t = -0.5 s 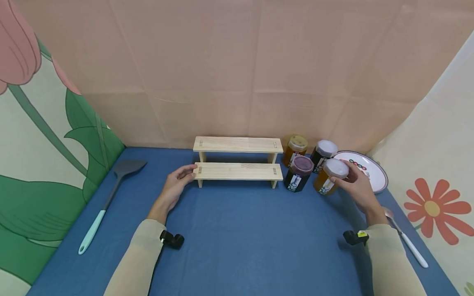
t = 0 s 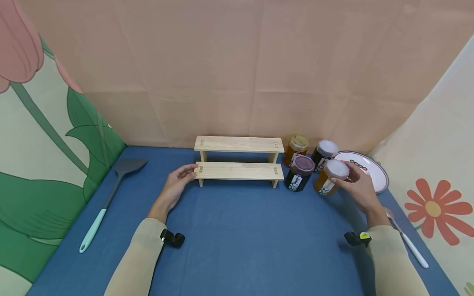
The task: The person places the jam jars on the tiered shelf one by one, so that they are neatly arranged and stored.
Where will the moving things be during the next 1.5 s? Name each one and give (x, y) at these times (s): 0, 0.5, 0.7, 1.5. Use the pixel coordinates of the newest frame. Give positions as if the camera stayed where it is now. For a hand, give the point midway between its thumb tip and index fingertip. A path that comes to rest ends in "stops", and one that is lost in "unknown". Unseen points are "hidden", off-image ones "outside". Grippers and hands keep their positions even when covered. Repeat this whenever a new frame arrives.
orange jam jar with white lid: (331, 178) (339, 169) (340, 163) (311, 138)
right hand: (333, 168) (342, 159) (344, 153) (312, 127)

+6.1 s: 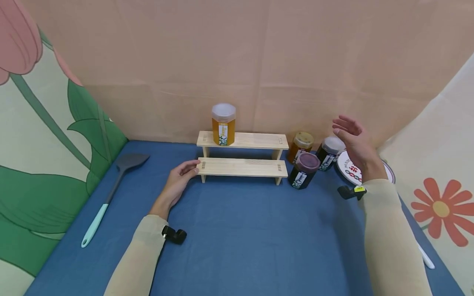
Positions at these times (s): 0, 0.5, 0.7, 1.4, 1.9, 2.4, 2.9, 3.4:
dark jam jar with white lid: (329, 154) (329, 154) (329, 154) (329, 154) (330, 154) (336, 144) (338, 129) (317, 123)
right hand: (334, 123) (338, 135) (333, 141) (328, 145) (330, 145) (339, 134) (341, 117) (319, 110)

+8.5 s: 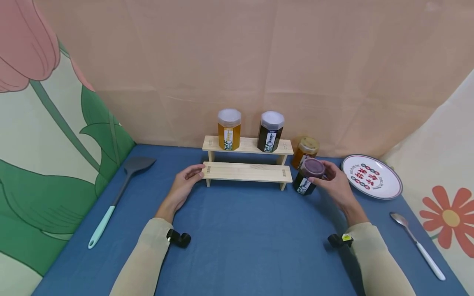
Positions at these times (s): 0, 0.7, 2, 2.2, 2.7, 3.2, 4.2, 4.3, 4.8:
dark jam jar with purple lid: (308, 176) (314, 169) (278, 165) (267, 165) (249, 162) (235, 160) (232, 161) (233, 161) (229, 160)
right hand: (311, 169) (316, 160) (278, 155) (267, 156) (248, 152) (234, 150) (235, 155) (235, 155) (231, 153)

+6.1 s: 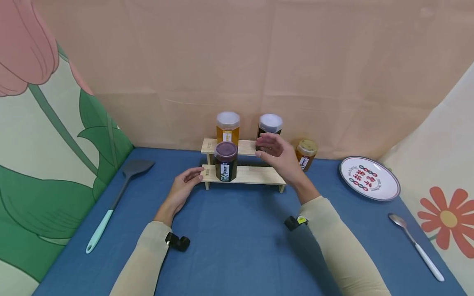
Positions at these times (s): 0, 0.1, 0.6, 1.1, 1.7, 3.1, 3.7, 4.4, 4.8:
amber jam jar with yellowish lid: (305, 155) (305, 155) (305, 155) (305, 155) (303, 156) (309, 158) (313, 155) (288, 162) (274, 165)
right hand: (256, 143) (264, 139) (301, 124) (311, 133) (305, 146) (310, 148) (313, 146) (288, 154) (273, 156)

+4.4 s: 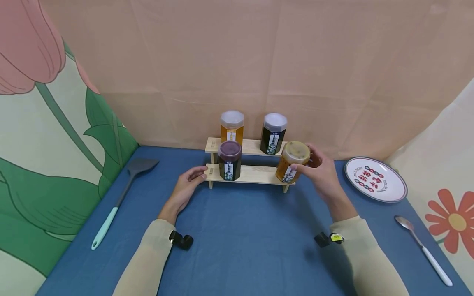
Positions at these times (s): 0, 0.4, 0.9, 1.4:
amber jam jar with yellowish lid: (293, 162) (278, 164) (273, 164) (272, 164)
right hand: (292, 154) (277, 156) (272, 155) (276, 157)

